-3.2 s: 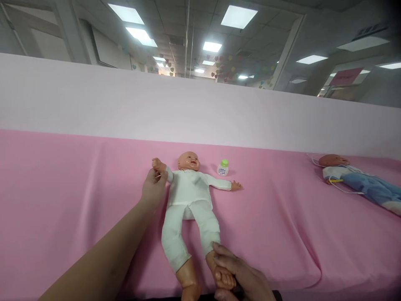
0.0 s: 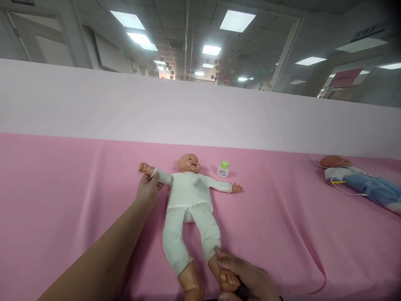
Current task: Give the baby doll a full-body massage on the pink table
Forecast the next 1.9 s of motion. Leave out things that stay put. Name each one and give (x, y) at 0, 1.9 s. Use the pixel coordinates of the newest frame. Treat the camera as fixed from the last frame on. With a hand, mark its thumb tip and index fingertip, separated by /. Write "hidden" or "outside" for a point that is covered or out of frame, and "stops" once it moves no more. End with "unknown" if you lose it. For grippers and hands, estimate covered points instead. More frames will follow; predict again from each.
right hand: (222, 295)/(218, 262) (218, 284)/(213, 259)

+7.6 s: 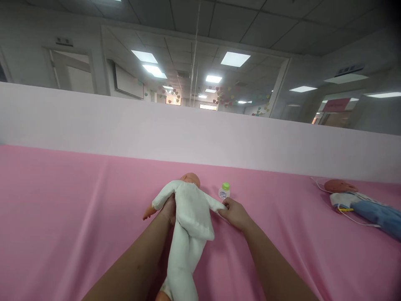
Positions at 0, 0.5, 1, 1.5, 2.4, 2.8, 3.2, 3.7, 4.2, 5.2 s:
right hand: (221, 212)/(225, 211) (217, 215)/(221, 216) (209, 258)/(202, 259) (188, 280)/(180, 273) (201, 257)/(201, 269) (201, 247)/(189, 247) (195, 240)/(189, 223) (191, 234)/(192, 214) (193, 220)/(194, 205) (195, 208)/(195, 197)

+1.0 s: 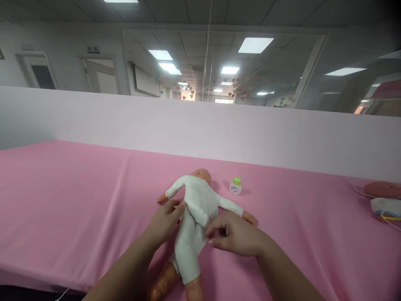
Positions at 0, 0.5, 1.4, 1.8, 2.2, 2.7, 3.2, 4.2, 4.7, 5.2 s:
left hand: (186, 209)/(185, 210) (176, 222)/(173, 217) (177, 235)/(176, 229) (187, 235)/(195, 220) (193, 223)/(200, 213) (195, 219)/(199, 203) (194, 207)/(196, 194) (197, 194)/(200, 188) stops
right hand: (213, 243)/(206, 243) (192, 259)/(185, 252) (205, 241)/(204, 251) (207, 233)/(195, 233) (201, 226)/(197, 212) (198, 220)/(200, 203) (199, 209)/(202, 196) (202, 198)/(203, 188) (200, 198)/(201, 188) (201, 196)/(204, 186)

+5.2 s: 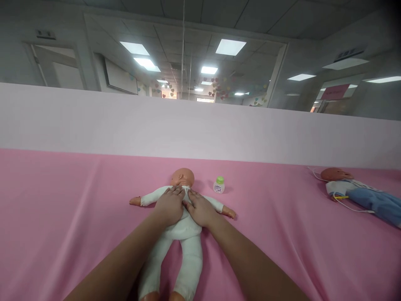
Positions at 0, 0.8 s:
left hand: (180, 202)/(185, 190) (174, 193)/(173, 200)
right hand: (184, 202)/(188, 190) (188, 201)/(191, 199)

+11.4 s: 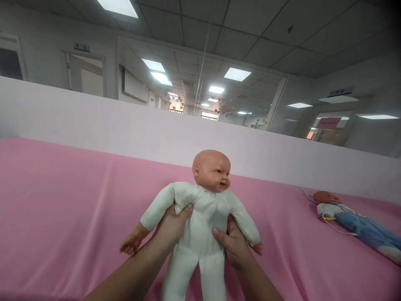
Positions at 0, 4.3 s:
baby doll in white outfit: (200, 226) (190, 217)
right hand: (215, 231)/(216, 208) (204, 208)/(208, 213)

